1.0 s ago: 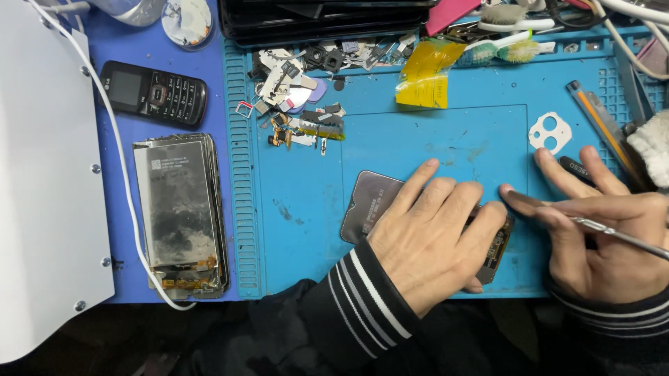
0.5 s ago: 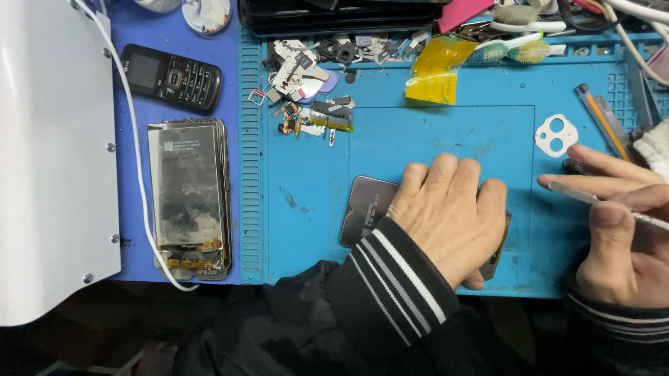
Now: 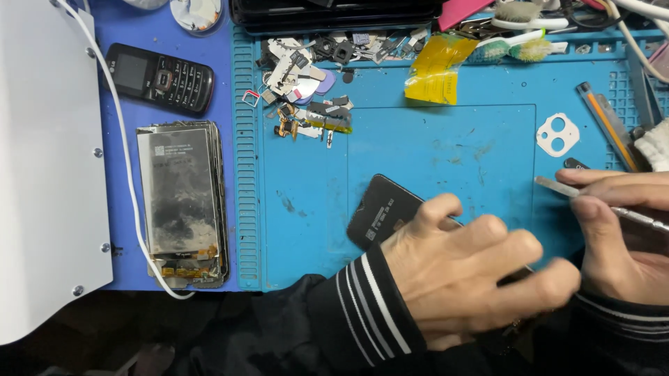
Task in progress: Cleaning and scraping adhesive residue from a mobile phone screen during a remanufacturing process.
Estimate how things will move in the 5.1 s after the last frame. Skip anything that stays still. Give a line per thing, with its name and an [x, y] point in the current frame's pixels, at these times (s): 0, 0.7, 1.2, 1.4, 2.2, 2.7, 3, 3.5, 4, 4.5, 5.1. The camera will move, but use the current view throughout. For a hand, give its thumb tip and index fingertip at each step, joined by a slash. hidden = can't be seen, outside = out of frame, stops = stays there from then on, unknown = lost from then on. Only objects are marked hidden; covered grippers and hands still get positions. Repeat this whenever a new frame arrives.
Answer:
gray notched phone screen panel: [441, 257] [403, 258] [403, 249] [402, 248] [399, 251] stops
metal scraper knife with flat blade: [623, 213] [613, 203] [547, 199] [538, 187] [533, 189] [495, 181] [540, 181] [541, 185] [543, 187] [493, 180] [541, 182]
left hand: [542, 271]/[556, 271] [420, 300]/[452, 265] [413, 260]/[438, 223] [415, 257]/[438, 222] [412, 255]/[431, 219] [410, 257]/[429, 220] stops
right hand: [581, 194]/[602, 198] [577, 188]/[580, 192] [508, 197]/[542, 183] [498, 192]/[521, 181] [497, 185]/[494, 197] [459, 193]/[487, 172] [513, 184]/[531, 167] [506, 186]/[504, 190] [506, 188]/[503, 191] [459, 192]/[483, 167] [511, 186]/[521, 180]

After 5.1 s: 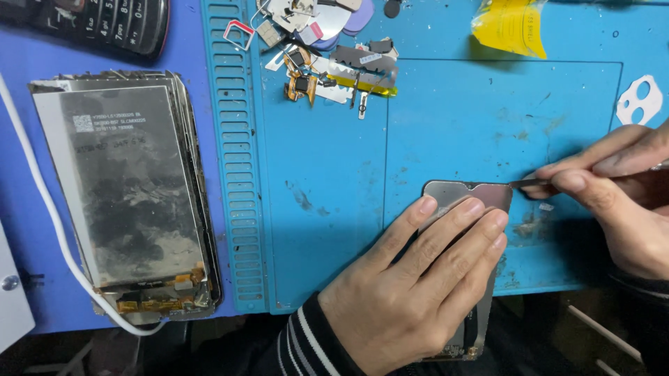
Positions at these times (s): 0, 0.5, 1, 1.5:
metal scraper knife with flat blade: [620, 170] [587, 166] [607, 166] [597, 167]
right hand: [574, 172]/[590, 167] [530, 176]/[578, 151] [557, 169]/[556, 181] [547, 172]/[540, 177]

